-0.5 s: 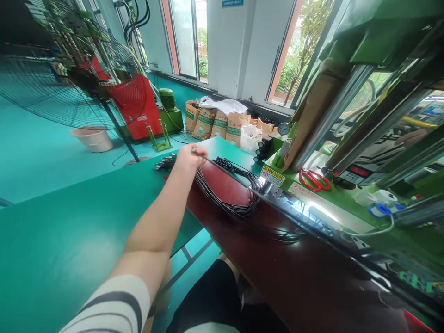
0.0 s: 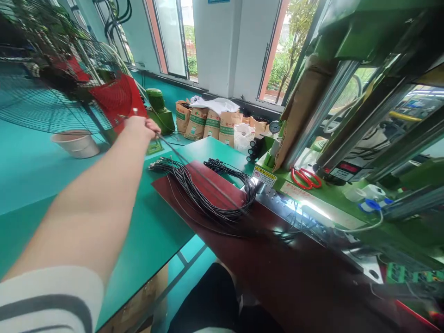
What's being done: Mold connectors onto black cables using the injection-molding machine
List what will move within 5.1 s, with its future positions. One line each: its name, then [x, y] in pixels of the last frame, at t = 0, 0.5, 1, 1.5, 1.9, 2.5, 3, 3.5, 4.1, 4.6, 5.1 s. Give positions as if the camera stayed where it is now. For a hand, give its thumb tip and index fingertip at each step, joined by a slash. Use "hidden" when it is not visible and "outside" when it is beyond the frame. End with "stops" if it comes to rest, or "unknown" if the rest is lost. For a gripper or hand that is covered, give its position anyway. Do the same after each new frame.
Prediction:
bunch of black cables with bare metal plugs: hidden [271, 207] [306, 275] [301, 288] [305, 289] [305, 287] [299, 267] [307, 289] [311, 302] [311, 299] [307, 282]
metal connector fixture bar: [356, 254] [356, 254] [356, 254] [356, 254] [356, 254] [356, 254] [321, 243] [333, 281] [338, 284] [338, 283] [341, 288]

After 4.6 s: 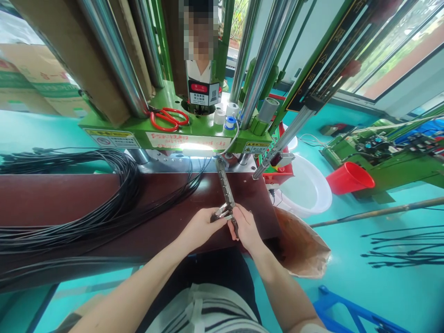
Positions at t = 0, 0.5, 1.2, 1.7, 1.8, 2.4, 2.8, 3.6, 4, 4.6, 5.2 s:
bunch of black cables with bare metal plugs: [216, 216] [209, 208] [214, 210] [205, 217] [204, 217] [201, 219] [200, 221] [196, 224] [195, 223] stops
metal connector fixture bar: [227, 191] [230, 193] [223, 190] [224, 193] [223, 192] [226, 195] [222, 195] [218, 196] stops
left hand: [226, 219]/[224, 224] [222, 209]/[220, 214] [224, 210]/[220, 215] [223, 205]/[215, 210] [222, 205]/[215, 210] [214, 196]/[209, 202] [216, 199]/[207, 205] [203, 189]/[200, 191] [207, 191]/[202, 201] [207, 191]/[203, 200] [201, 186]/[200, 196]
right hand: [234, 207]/[225, 208] [235, 208]/[227, 202] [231, 211]/[225, 201] [232, 210]/[225, 201] [231, 211]/[225, 201] [235, 209]/[227, 200] [232, 211]/[225, 202] [229, 212]/[223, 202] [229, 213]/[223, 203] [225, 215]/[221, 202] [229, 213]/[223, 202]

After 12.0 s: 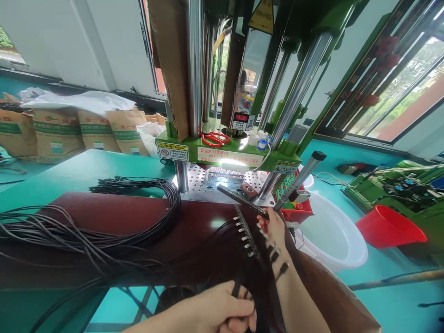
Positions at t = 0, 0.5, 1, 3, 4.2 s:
bunch of black cables with bare metal plugs: [221, 242] [221, 242] [221, 242] [228, 192] [227, 194]
bunch of black cables with molded plugs: [241, 287] [96, 158] [140, 181] hidden hidden
metal connector fixture bar: [241, 201] [263, 215] [260, 206] stops
left hand: [253, 302]/[247, 323] [75, 137]/[81, 141] [141, 182]/[138, 181] [216, 182]/[214, 179] [220, 180]/[221, 179]
right hand: [269, 208]/[266, 211] [284, 230]/[284, 227] [264, 249]/[263, 241] [239, 178]/[240, 180] [231, 179]/[232, 180]

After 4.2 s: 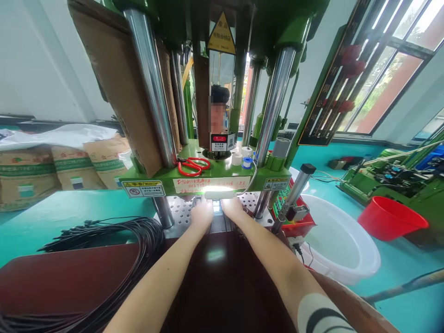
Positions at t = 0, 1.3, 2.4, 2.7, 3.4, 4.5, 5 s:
bunch of black cables with bare metal plugs: [218, 222] [212, 221] [209, 234] [209, 236] [208, 224] stops
left hand: [209, 205]/[210, 204] [207, 208]/[208, 208] [203, 225]/[205, 231] [209, 233]/[208, 236] [200, 221]/[199, 222] [197, 224]/[197, 224] [200, 227]/[200, 227]
right hand: [221, 202]/[223, 202] [216, 211]/[214, 216] [215, 244]/[210, 239] [214, 244]/[210, 239] [215, 229]/[213, 224] [213, 201]/[213, 202] unknown

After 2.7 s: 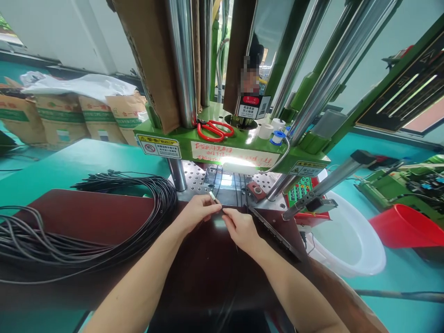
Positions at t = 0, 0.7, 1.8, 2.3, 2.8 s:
bunch of black cables with bare metal plugs: [221, 208] [221, 197] stops
left hand: [223, 206]/[220, 208] [214, 192]/[212, 192] [209, 194]/[209, 194] [212, 197]/[212, 197] [212, 199]/[212, 199]
right hand: [225, 217]/[222, 212] [228, 203]/[227, 198] [227, 175]/[227, 176] unknown

